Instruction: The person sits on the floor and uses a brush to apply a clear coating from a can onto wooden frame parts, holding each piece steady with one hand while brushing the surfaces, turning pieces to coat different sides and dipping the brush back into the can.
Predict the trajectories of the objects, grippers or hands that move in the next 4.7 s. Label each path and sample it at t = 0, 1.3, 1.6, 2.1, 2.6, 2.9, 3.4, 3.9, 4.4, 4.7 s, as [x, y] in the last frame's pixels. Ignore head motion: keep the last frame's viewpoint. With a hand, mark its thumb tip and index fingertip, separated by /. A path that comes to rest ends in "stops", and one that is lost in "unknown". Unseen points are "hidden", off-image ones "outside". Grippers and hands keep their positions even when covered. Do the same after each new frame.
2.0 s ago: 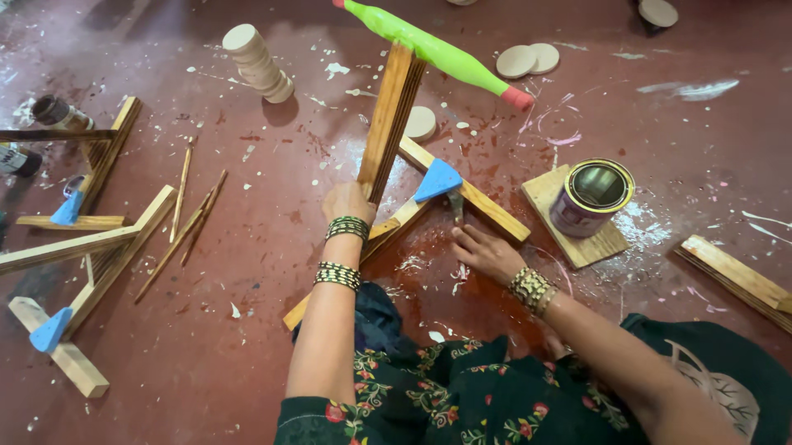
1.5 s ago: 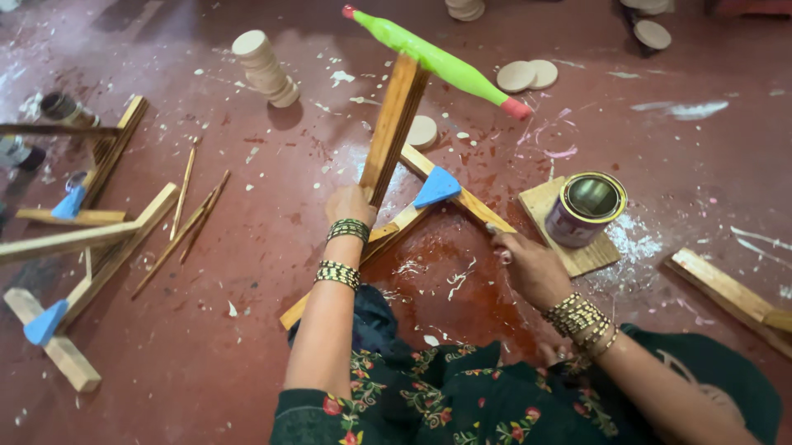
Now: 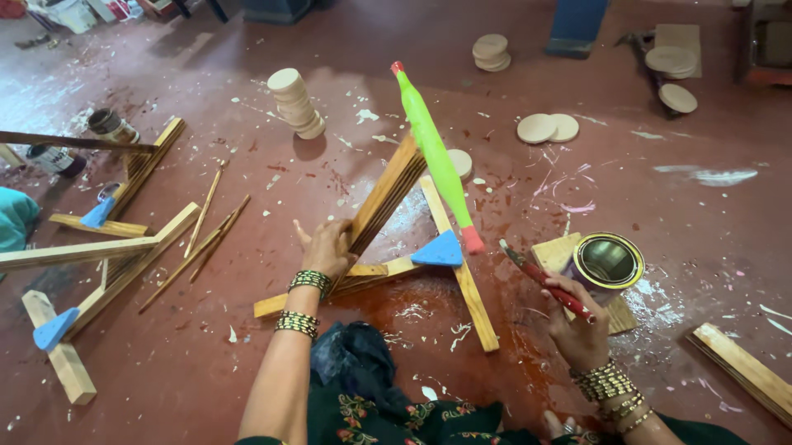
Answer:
wooden walker frame with green handle: [375, 213] [399, 208] [396, 219] [397, 223] [406, 221] stops
red-handled paintbrush: [547, 282] [656, 257] [702, 262] [701, 276] [525, 244] [501, 220] [498, 243] [489, 206] [514, 232] [504, 204]
left hand: [356, 258]/[353, 223] [392, 228]/[384, 201] [392, 241]/[383, 215] [393, 243]/[383, 212] [400, 243]/[385, 213] stops
right hand: [548, 295]/[549, 278] [641, 254]/[647, 251] [721, 248]/[720, 254] [771, 282]/[753, 283] [532, 243]/[532, 236] [501, 227]/[499, 218] [503, 252]/[495, 238] [485, 216]/[477, 205] [511, 239]/[510, 232] [507, 204]/[510, 196]

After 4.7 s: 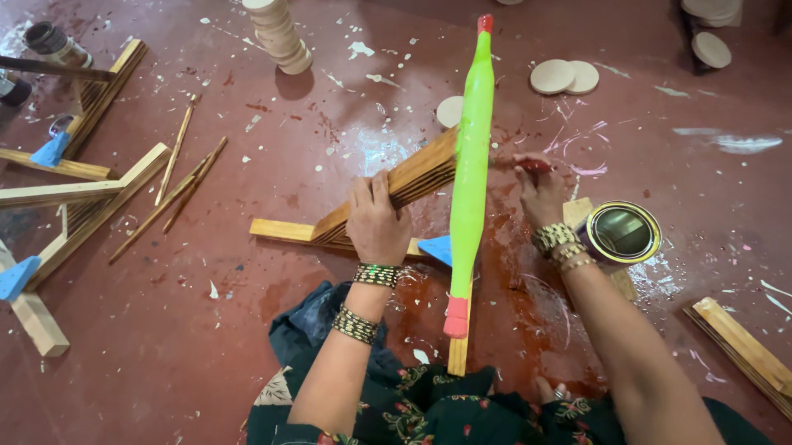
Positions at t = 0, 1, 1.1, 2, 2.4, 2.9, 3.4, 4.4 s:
wooden walker frame with green handle: [408, 180] [400, 174] [399, 173] [381, 148] stops
red-handled paintbrush: [512, 163] [527, 265] [527, 257] [514, 245] [489, 255] [452, 224] [484, 225] [450, 285]
left hand: [397, 205]/[385, 171] [392, 199]/[380, 164] [390, 195]/[379, 161] [374, 177]/[359, 142] stops
right hand: [516, 164]/[519, 154] [533, 266]/[534, 259] [535, 261]/[538, 252] [514, 243]/[513, 238] [496, 259]/[492, 252] [450, 217]/[452, 213] [486, 219]/[489, 215] [468, 314]/[447, 300]

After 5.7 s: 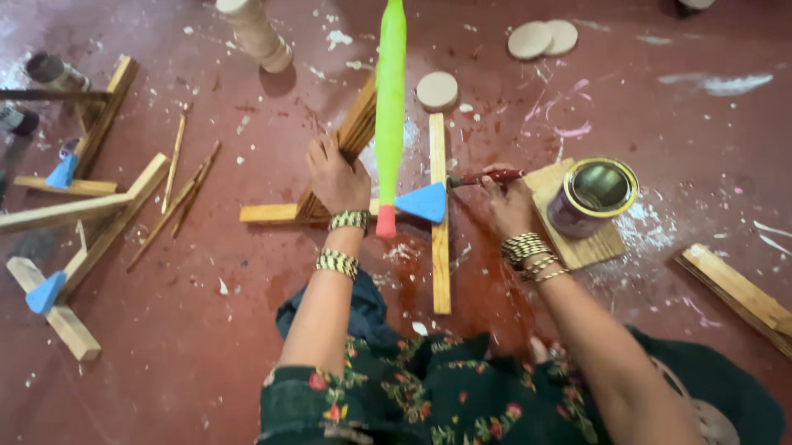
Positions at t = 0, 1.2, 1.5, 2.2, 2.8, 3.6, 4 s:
wooden walker frame with green handle: [355, 132] [355, 132] [353, 134] [354, 132] [356, 132] [357, 131] [371, 108]
red-handled paintbrush: [484, 178] [495, 240] [481, 290] [441, 267] [462, 257] [475, 256] [519, 219]
left hand: [353, 161]/[331, 130] [356, 158]/[332, 128] [360, 154]/[339, 127] [350, 161]/[334, 124] [349, 162]/[335, 127] [353, 159]/[335, 125] [358, 129]/[357, 95]
right hand: [481, 173]/[485, 166] [496, 235]/[498, 231] [484, 289]/[487, 281] [464, 292]/[442, 278] [465, 258]/[464, 255] [485, 253]/[487, 248] [529, 219]/[528, 213]

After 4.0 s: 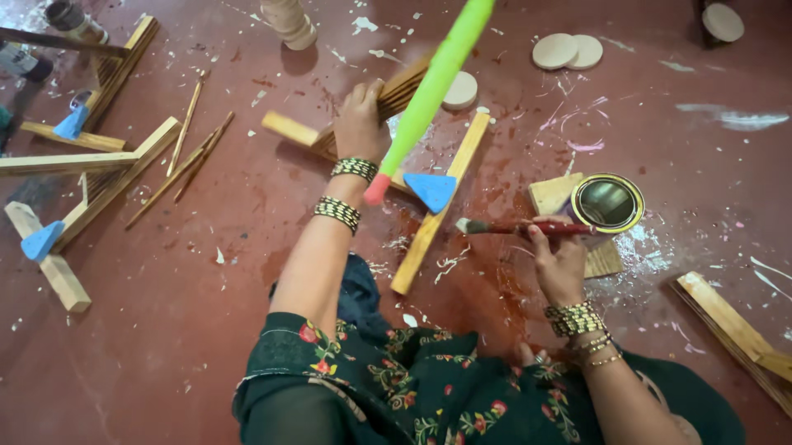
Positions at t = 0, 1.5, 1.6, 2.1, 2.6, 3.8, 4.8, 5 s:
wooden walker frame with green handle: [391, 99] [369, 132] [367, 135] [362, 118] [371, 135] [379, 142] stops
red-handled paintbrush: [522, 227] [523, 226] [519, 224] [404, 235] [525, 181] [496, 222] [506, 222] [459, 246]
left hand: [375, 118]/[378, 84] [375, 119]/[376, 84] [371, 125]/[366, 75] [381, 123]/[373, 100] [389, 129]/[372, 115] [386, 123]/[367, 110] stops
right hand: [532, 229]/[531, 222] [531, 232]/[537, 221] [529, 234]/[537, 222] [415, 271]/[413, 254] [531, 194]/[530, 185] [504, 215]/[505, 209] [503, 230]/[508, 219] [463, 252]/[466, 241]

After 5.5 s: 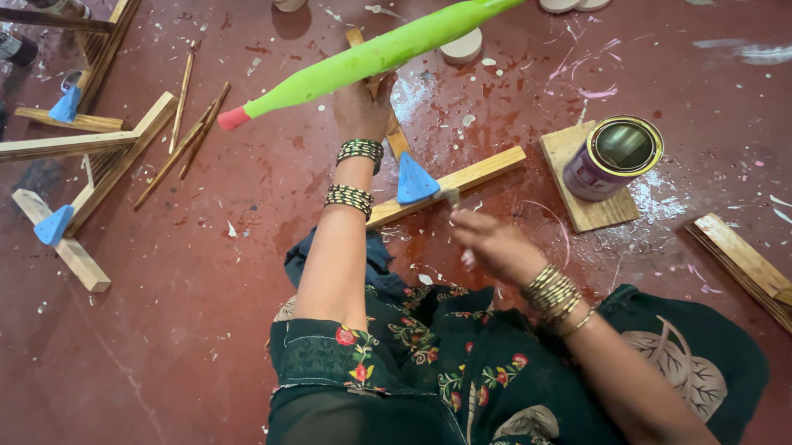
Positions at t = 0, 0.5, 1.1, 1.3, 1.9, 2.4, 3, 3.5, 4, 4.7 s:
red-handled paintbrush: [460, 225] [445, 231] [547, 158] [567, 147] [513, 158] [500, 170] [473, 194] [723, 124] [651, 146] [671, 142]
open purple can of varnish: [614, 158] [614, 158] [614, 158] [614, 158] [614, 158] [614, 158] [614, 158] [614, 158] [608, 160] [602, 140]
left hand: [393, 76]/[382, 67] [393, 76]/[382, 68] [392, 76]/[379, 66] [393, 76]/[378, 67] [390, 79]/[373, 61] [384, 88]/[368, 65] [407, 103]/[415, 64] [496, 131]/[493, 90] [595, 140]/[576, 130] [574, 128]/[568, 121]
right hand: [474, 248]/[451, 234] [469, 253]/[445, 231] [547, 162]/[557, 151] [570, 148]/[578, 143] [523, 157]/[526, 151] [496, 178]/[497, 162] [478, 208]/[473, 193] [723, 118]/[742, 106] [646, 144]/[653, 136] [662, 143]/[668, 135]

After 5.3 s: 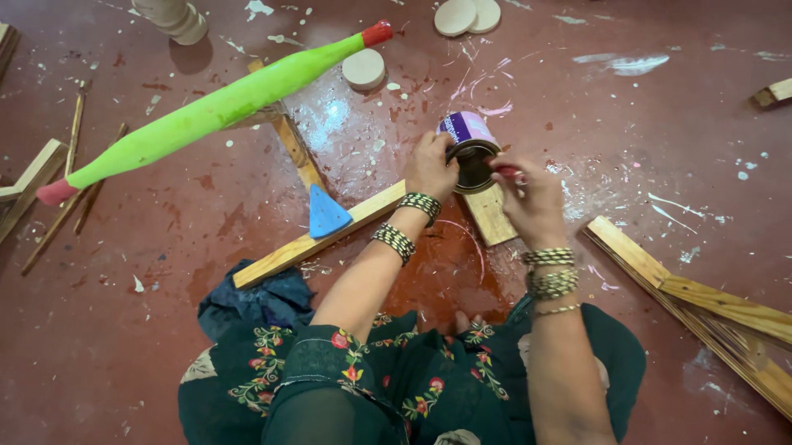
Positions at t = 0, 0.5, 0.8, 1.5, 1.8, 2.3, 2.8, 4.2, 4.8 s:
wooden walker frame with green handle: [283, 126] [283, 126] [283, 126] [283, 126] [283, 126] [268, 130] [274, 137] [269, 141] [268, 143]
red-handled paintbrush: [502, 172] [512, 158] [513, 159] [562, 151] [595, 131] [428, 159] [306, 172] [324, 173] [433, 158]
open purple can of varnish: [470, 152] [463, 151] [458, 150] [486, 156] stops
left hand: [454, 160]/[452, 144] [441, 159]/[438, 145] [439, 159]/[433, 144] [470, 153]/[460, 137] [464, 166]/[457, 143] [334, 197]/[321, 187] [332, 201]/[324, 189] [314, 209]/[304, 198] [326, 206]/[319, 195]
right hand: [495, 176]/[492, 162] [506, 163]/[507, 152] [509, 170]/[508, 157] [582, 141]/[593, 137] [658, 138]/[653, 139] [450, 157]/[453, 147] [318, 178]/[294, 169] [336, 179]/[327, 170] [432, 158]/[435, 154]

